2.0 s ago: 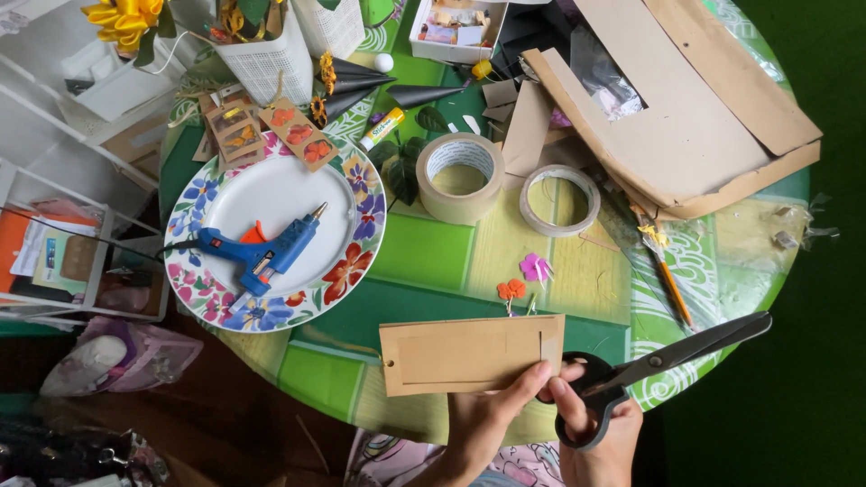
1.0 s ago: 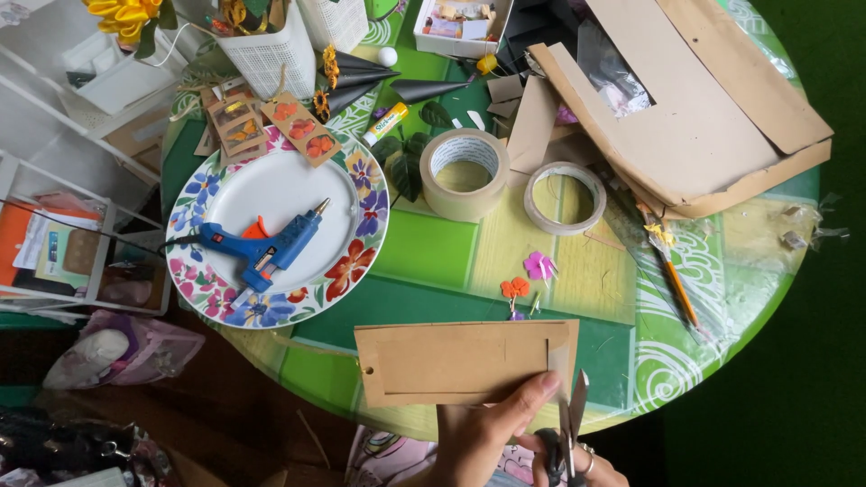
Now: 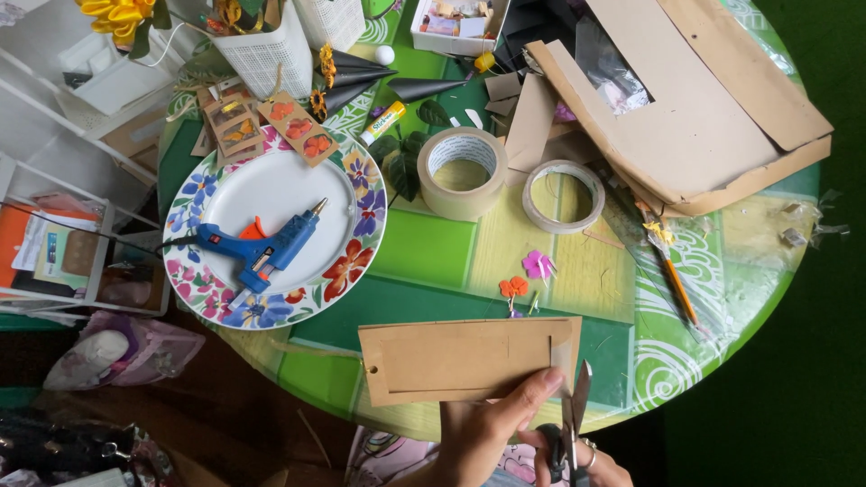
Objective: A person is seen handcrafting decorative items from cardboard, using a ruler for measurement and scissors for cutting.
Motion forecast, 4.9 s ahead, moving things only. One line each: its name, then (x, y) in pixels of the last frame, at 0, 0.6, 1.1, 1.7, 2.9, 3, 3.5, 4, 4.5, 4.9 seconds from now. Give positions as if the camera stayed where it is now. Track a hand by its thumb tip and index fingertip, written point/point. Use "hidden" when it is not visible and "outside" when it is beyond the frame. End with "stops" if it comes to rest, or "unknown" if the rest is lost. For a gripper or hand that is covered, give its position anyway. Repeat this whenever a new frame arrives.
black-handled scissors: (570, 430) (568, 430) (570, 427) (575, 420) (648, 373) (613, 377) (636, 390) (631, 394) (614, 388) (620, 381)
plain cardboard rectangle: (471, 357) (470, 361) (478, 368) (488, 369) (536, 383) (531, 394) (551, 384) (545, 384) (530, 391) (529, 378)
cardboard bookmark frame with yellow string: (465, 363) (466, 365) (471, 373) (482, 373) (533, 384) (527, 396) (548, 384) (541, 384) (527, 391) (525, 377)
left hand: (556, 376)/(539, 397) (554, 377)/(545, 371) (562, 385)/(560, 381) (567, 391)/(550, 413) (559, 448)/(564, 414) (540, 468)/(549, 441) (513, 374)/(521, 358) (510, 351)/(514, 351) (501, 343)/(516, 350) (493, 330)/(492, 361)
right hand: (553, 467)/(523, 432) (545, 462)/(524, 436) (558, 446)/(540, 426) (559, 462)/(536, 443) (611, 415)/(594, 386) (581, 413)/(576, 399) (578, 405)/(581, 404) (567, 404)/(575, 401) (555, 404)/(559, 405) (558, 398)/(565, 400)

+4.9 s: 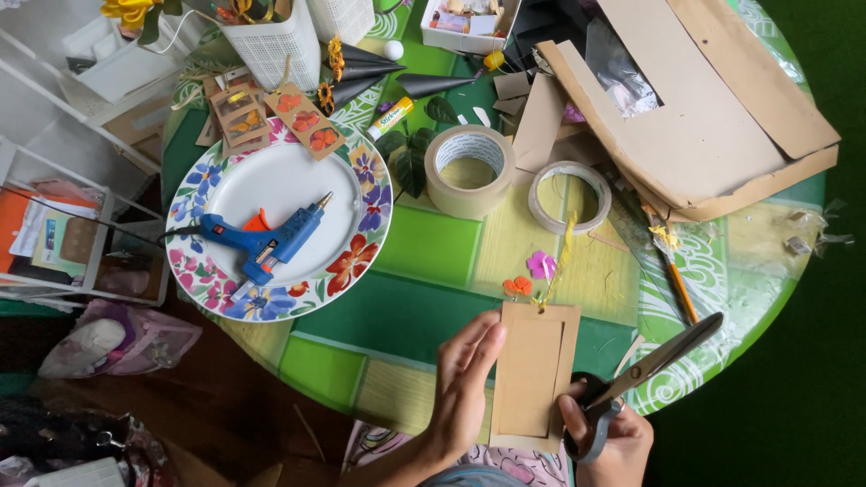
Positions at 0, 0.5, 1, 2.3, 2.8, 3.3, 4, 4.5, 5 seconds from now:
black-handled scissors: (625, 383) (613, 372) (614, 374) (626, 405) (595, 424) (577, 434) (639, 401) (552, 387) (624, 376)
plain cardboard rectangle: (536, 377) (530, 364) (530, 367) (507, 334) (517, 321) (517, 323) (542, 361) (459, 372) (435, 372)
cardboard bookmark frame with yellow string: (532, 376) (527, 363) (527, 365) (501, 335) (511, 324) (507, 326) (405, 302) (413, 270) (413, 270)
left hand: (504, 327)/(501, 359) (504, 330)/(487, 366) (502, 336)/(496, 369) (539, 372)/(532, 337) (552, 384)/(547, 326) (533, 397)/(536, 320) (428, 345)/(413, 282) (459, 395)/(435, 330) (441, 408)/(436, 351)
right hand: (563, 398)/(569, 400) (558, 387)/(561, 390) (559, 387)/(561, 390) (606, 438)/(559, 398) unknown

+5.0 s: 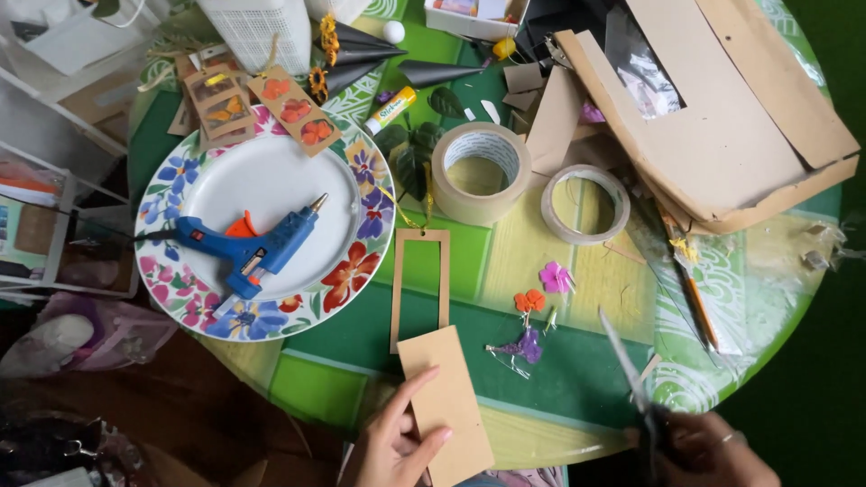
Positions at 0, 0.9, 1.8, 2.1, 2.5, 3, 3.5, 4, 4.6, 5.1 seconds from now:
black-handled scissors: (644, 406) (609, 321) stops
orange pencil: (691, 291) (691, 291) (698, 311) (654, 303) (669, 256) stops
cardboard bookmark with three orange flowers: (294, 110) (294, 110) (294, 110) (294, 110) (294, 110) (276, 112) (341, 393) (390, 398) (372, 320) (372, 320)
clear strip of pink, orange and purple pressed flowers: (532, 307) (532, 307) (532, 307) (532, 307) (532, 307) (532, 307) (532, 307) (526, 310) (472, 383) (464, 386)
left hand: (444, 432)/(438, 370) (422, 442)/(421, 422) (443, 459)/(453, 431) (439, 453)/(450, 440) (335, 298)/(325, 241) (283, 115)/(301, 121) (358, 461)/(351, 403) (391, 415)/(400, 409) (452, 469)/(449, 431) (458, 434)/(445, 355)
right hand: (635, 446)/(654, 421) (733, 339)/(739, 326) (697, 370)/(705, 362) (686, 377)/(692, 380) (687, 308)/(725, 297) (480, 443)/(480, 418) (486, 451)/(485, 435) (512, 378)/(511, 363) (493, 468)/(489, 443) (481, 454)/(478, 440)

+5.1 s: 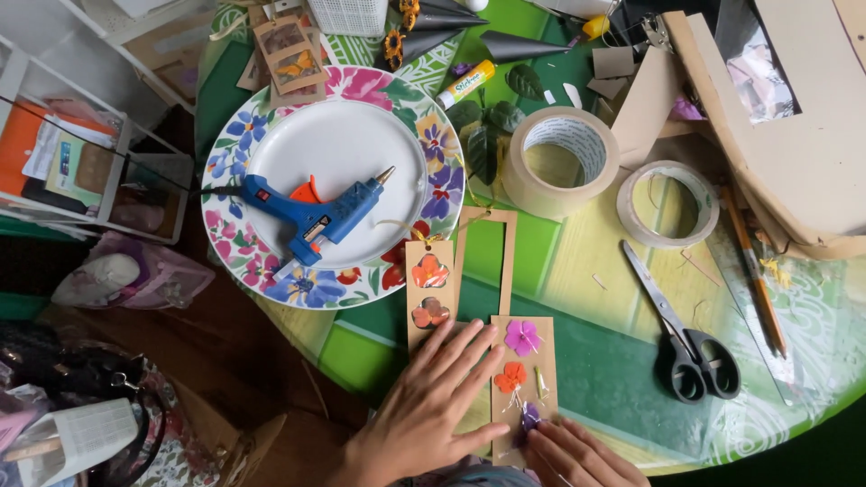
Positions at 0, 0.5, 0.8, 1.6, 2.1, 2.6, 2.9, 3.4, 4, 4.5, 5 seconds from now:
orange pencil: (755, 275) (755, 275) (755, 275) (755, 275) (755, 275) (755, 275) (755, 275) (755, 275) (755, 275) (746, 271) (769, 313)
clear strip of pink, orange and purple pressed flowers: (517, 379) (527, 373) (527, 373) (527, 373) (527, 373) (527, 373) (527, 373) (527, 373) (527, 373) (527, 373) (511, 271)
left hand: (512, 428)/(506, 346) (534, 438)/(529, 340) (536, 446)/(535, 340) (531, 448)/(543, 358) (528, 446)/(539, 351) (529, 446)/(542, 351) (527, 445)/(541, 350) (528, 443)/(541, 350) (532, 458)/(542, 348) (542, 434)/(554, 325) (500, 351)/(530, 276)
right hand: (527, 449)/(527, 435) (572, 454)/(578, 429) (574, 463)/(576, 431) (546, 465)/(550, 455) (536, 456)/(548, 450) (535, 455)/(551, 445) (537, 459)/(542, 452) (536, 454)/(548, 448) (581, 469)/(583, 448) (750, 325)/(765, 307) (805, 389)/(819, 374)

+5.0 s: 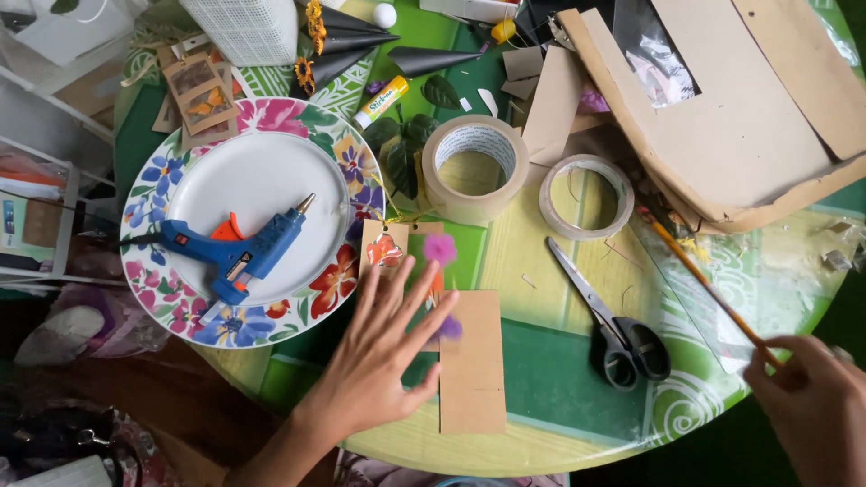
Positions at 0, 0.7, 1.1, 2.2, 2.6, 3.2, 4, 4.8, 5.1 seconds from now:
plain cardboard rectangle: (472, 361) (472, 361) (472, 361) (472, 361) (472, 361) (472, 361) (472, 361) (495, 350) (493, 354)
orange pencil: (710, 289) (766, 418) (723, 425) hidden hidden hidden (581, 436) (551, 421) (549, 424)
clear plastic ruler: (698, 298) (698, 298) (698, 298) hidden hidden hidden (499, 326) stops
wide roll of packing tape: (475, 166) (475, 166) (475, 166) (475, 166) (475, 166) (475, 166) (475, 166) (473, 154) (457, 111)
left hand: (442, 366)/(455, 290) (454, 448)/(469, 406) (469, 446)/(483, 401) (487, 419)/(495, 361) (488, 404)/(487, 359) (501, 380)/(494, 295) (515, 415)/(511, 332) (458, 212)/(481, 169) (430, 185)/(460, 120)
right hand: (751, 360)/(762, 344) (686, 434)/(734, 402) (679, 439)/(699, 429) unknown

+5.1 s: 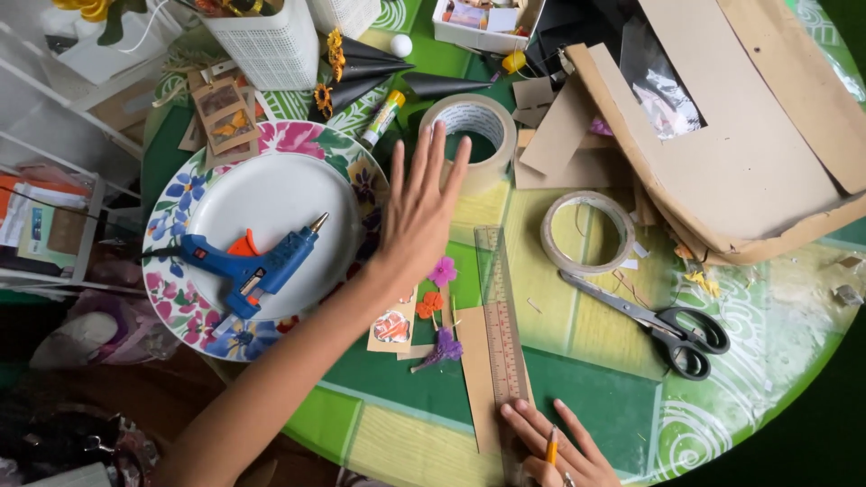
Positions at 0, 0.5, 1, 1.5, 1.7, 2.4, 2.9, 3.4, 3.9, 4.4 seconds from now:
orange pencil: (552, 452) (604, 478) (641, 469) (562, 458) (562, 458) (635, 463) (637, 456) (612, 429) (603, 412) (603, 408)
left hand: (440, 208)/(471, 146) (487, 419)/(490, 356) (495, 427)/(497, 359) (516, 434)/(507, 342) (517, 427)/(510, 332) (517, 431)/(508, 330) (521, 438)/(508, 329) stops
right hand: (525, 465)/(538, 480) (565, 479)/(567, 474) (597, 474)/(603, 470) (537, 473)/(544, 468) (539, 475)/(545, 471) (609, 481)/(606, 474) (636, 464)/(628, 457) (590, 425)/(606, 430) (597, 406)/(587, 387) (587, 401)/(594, 399)

